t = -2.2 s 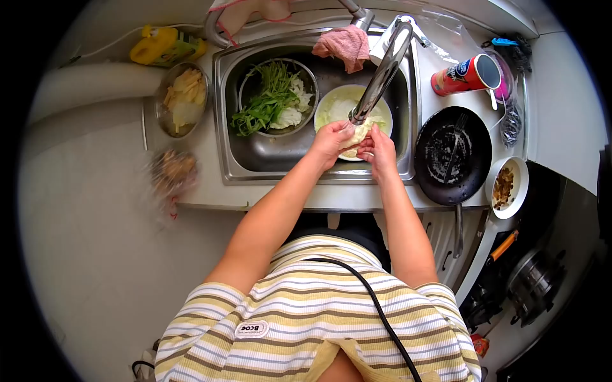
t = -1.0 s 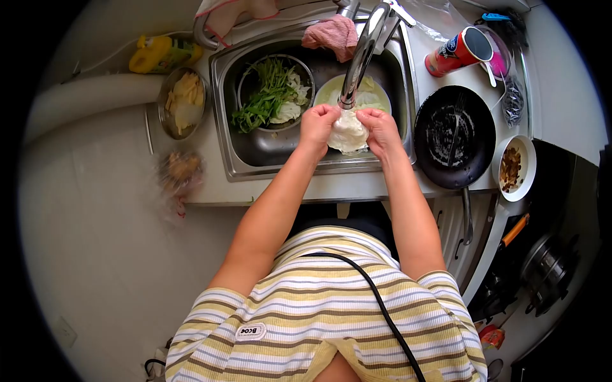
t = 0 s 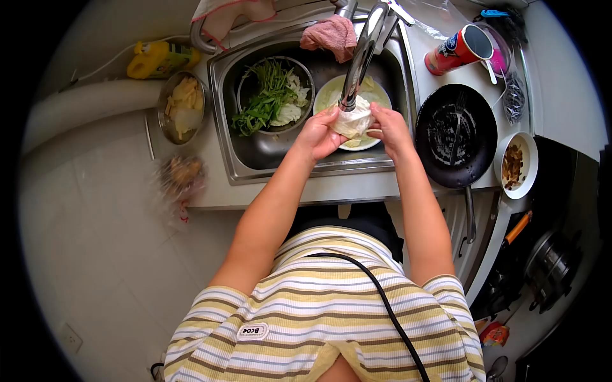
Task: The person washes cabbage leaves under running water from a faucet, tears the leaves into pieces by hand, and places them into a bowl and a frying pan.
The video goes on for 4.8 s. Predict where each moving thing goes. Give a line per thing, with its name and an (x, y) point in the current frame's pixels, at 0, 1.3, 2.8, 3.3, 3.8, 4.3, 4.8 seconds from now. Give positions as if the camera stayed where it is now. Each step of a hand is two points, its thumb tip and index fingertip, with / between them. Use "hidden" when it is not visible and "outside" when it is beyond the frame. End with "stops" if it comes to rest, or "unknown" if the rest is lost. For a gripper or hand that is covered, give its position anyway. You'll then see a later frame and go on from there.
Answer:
pale cabbage leaf: (352, 119) (340, 113) (343, 110) (442, 142) stops
small pale cabbage leaf: hidden hidden hidden hidden (357, 120) (348, 119) (344, 111)
left hand: (336, 106)/(350, 102) (313, 125)/(314, 116) (334, 102)/(342, 103) (330, 119)/(327, 120) (332, 108)/(330, 106) (335, 107)/(338, 103) (334, 110)/(335, 105)
right hand: (367, 108)/(363, 111) (341, 114)/(341, 109) (358, 114)/(358, 108) (441, 136)/(449, 125) (364, 119)/(365, 117) (359, 108)/(358, 109) (355, 101)/(354, 100)

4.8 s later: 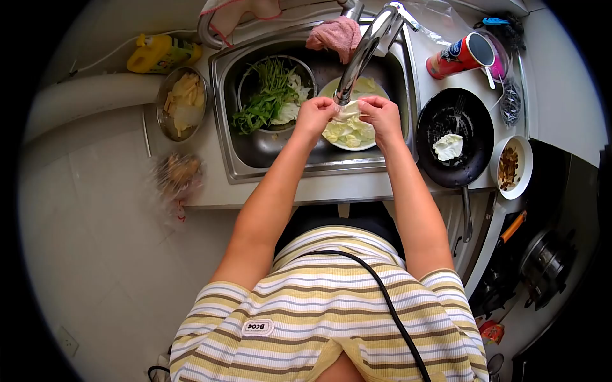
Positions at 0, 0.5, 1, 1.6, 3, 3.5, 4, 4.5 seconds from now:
small pale cabbage leaf: (348, 112) (343, 111) (338, 114) (402, 109) (452, 147) stops
left hand: (338, 110)/(340, 105) (329, 107)/(330, 103) (322, 109)/(323, 108) (335, 115)/(332, 108) (324, 115)/(322, 103) (318, 122)/(318, 108) (333, 111)/(330, 101) (334, 114)/(329, 99)
right hand: (360, 102)/(358, 101) (360, 107)/(359, 106) (353, 114)/(351, 109) (417, 117)/(416, 109) (337, 107)/(335, 99) (341, 110)/(339, 111) (339, 108)/(341, 112) (339, 106)/(336, 110)

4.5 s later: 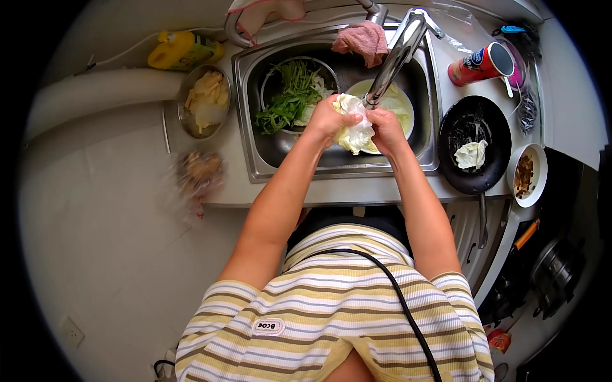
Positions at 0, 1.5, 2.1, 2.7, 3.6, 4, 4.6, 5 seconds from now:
large pale cabbage leaf: (353, 125) (385, 121) (360, 126) (382, 104) (372, 114) (383, 122) (367, 113) (485, 158)
left hand: (362, 117)/(356, 103) (373, 108)/(375, 106) (330, 91)/(344, 105) (350, 91)/(366, 93) (345, 92)/(370, 92) (326, 122)/(335, 126) (325, 148)/(323, 141) (358, 118)/(359, 113)
right hand: (365, 110)/(363, 114) (401, 108)/(400, 111) (378, 114)/(367, 113) (409, 94)/(404, 91) (396, 130)/(395, 122) (385, 116)/(384, 115) (374, 118)/(370, 113) (491, 165)/(493, 154)

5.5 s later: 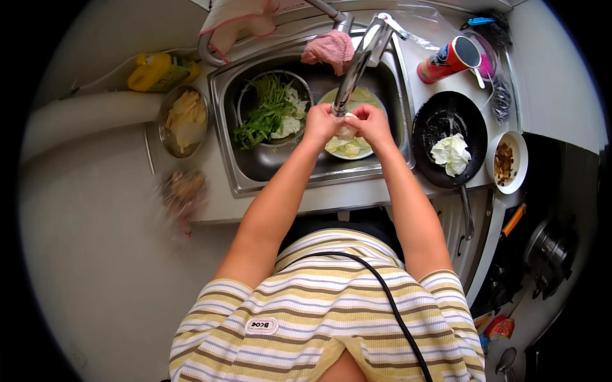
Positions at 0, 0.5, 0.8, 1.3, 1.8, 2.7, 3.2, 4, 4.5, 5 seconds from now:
small pale cabbage leaf: (346, 126) (340, 121) (338, 121) (343, 121) (344, 119) (404, 136) (437, 148) stops
pale cabbage leaf: hidden hidden hidden hidden hidden (347, 136) (347, 123) (349, 125) (323, 118) (340, 126)
left hand: (345, 116)/(341, 115) (330, 109)/(335, 108) (326, 111)/(330, 107) (326, 113)/(332, 108) (314, 113)/(325, 110) (347, 126)/(343, 129) (329, 112)/(327, 109) (330, 106)/(334, 115) (306, 108)/(301, 124) (321, 107)/(343, 107)
right hand: (345, 118)/(349, 117) (353, 108)/(345, 110) (353, 115)/(350, 114) (361, 117)/(361, 116) (354, 115)/(349, 114) (432, 144)/(432, 140) (359, 118)/(356, 114) (363, 117)/(365, 119) (345, 112)/(340, 105) (354, 131)/(348, 126)

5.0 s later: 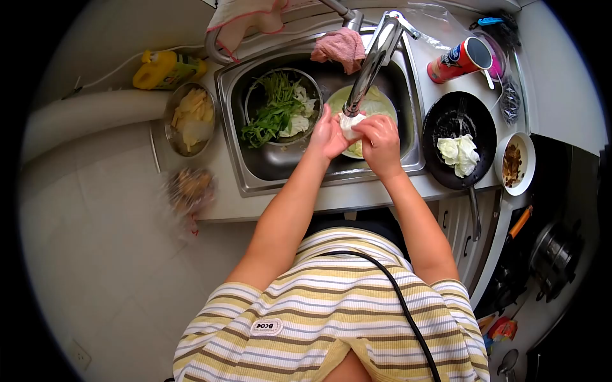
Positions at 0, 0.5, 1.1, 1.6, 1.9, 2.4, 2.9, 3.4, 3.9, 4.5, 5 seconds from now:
pale cabbage leaf: (350, 125) (342, 119) (467, 142) (460, 152) (460, 152) (460, 152) (460, 152) (460, 152) hidden hidden hidden
pale cabbage leaf: hidden hidden hidden (340, 112) (342, 116) (353, 121) (326, 123) (351, 127) (454, 136) (455, 143) (455, 143)
left hand: (332, 106)/(354, 106) (332, 114)/(329, 99) (359, 121)/(349, 123) (340, 125)/(346, 109) (346, 116)/(351, 103) (338, 117)/(345, 115) (314, 123)/(317, 115) (349, 122)/(352, 117) (371, 135)/(364, 132) (333, 130)/(330, 121) (335, 109)/(339, 103)
right hand: (365, 131)/(360, 126) (365, 120)/(362, 112) (471, 155)/(468, 145) (357, 128)/(359, 119) (356, 127)/(362, 122) (368, 118)/(368, 121) (342, 123)/(342, 117) (368, 126)/(365, 120) (465, 146)/(467, 140) (353, 118)/(352, 118) (358, 115)/(358, 109)

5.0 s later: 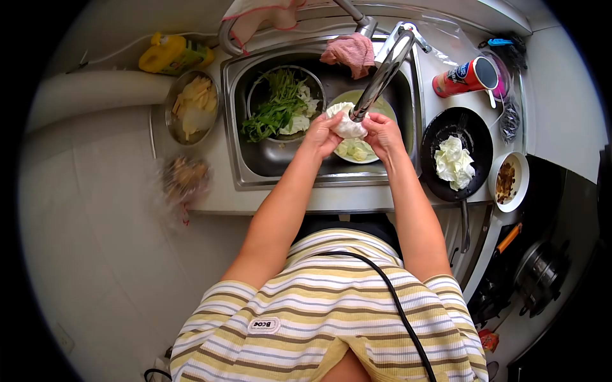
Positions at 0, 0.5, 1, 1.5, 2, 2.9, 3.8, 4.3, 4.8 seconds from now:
pale cabbage leaf: (345, 120) (349, 124) (351, 134) (347, 130) (344, 119) (472, 148) stops
small yellowish cabbage piece: hidden hidden hidden hidden hidden (359, 127) (347, 128) stops
left hand: (340, 112)/(344, 107) (338, 117)/(344, 115) (350, 128)/(354, 127) (340, 125)/(339, 124) (339, 133)/(341, 126) (358, 126)/(356, 122) (343, 125)/(340, 119) (338, 120)/(336, 116) (345, 123)/(346, 114)
right hand: (362, 120)/(362, 115) (352, 128)/(350, 119) (360, 128)/(369, 104) (365, 128)/(360, 121) (364, 120)/(361, 110) (408, 135)/(408, 134) (357, 118)/(352, 116) (352, 122)/(352, 118) (351, 125)/(351, 120)

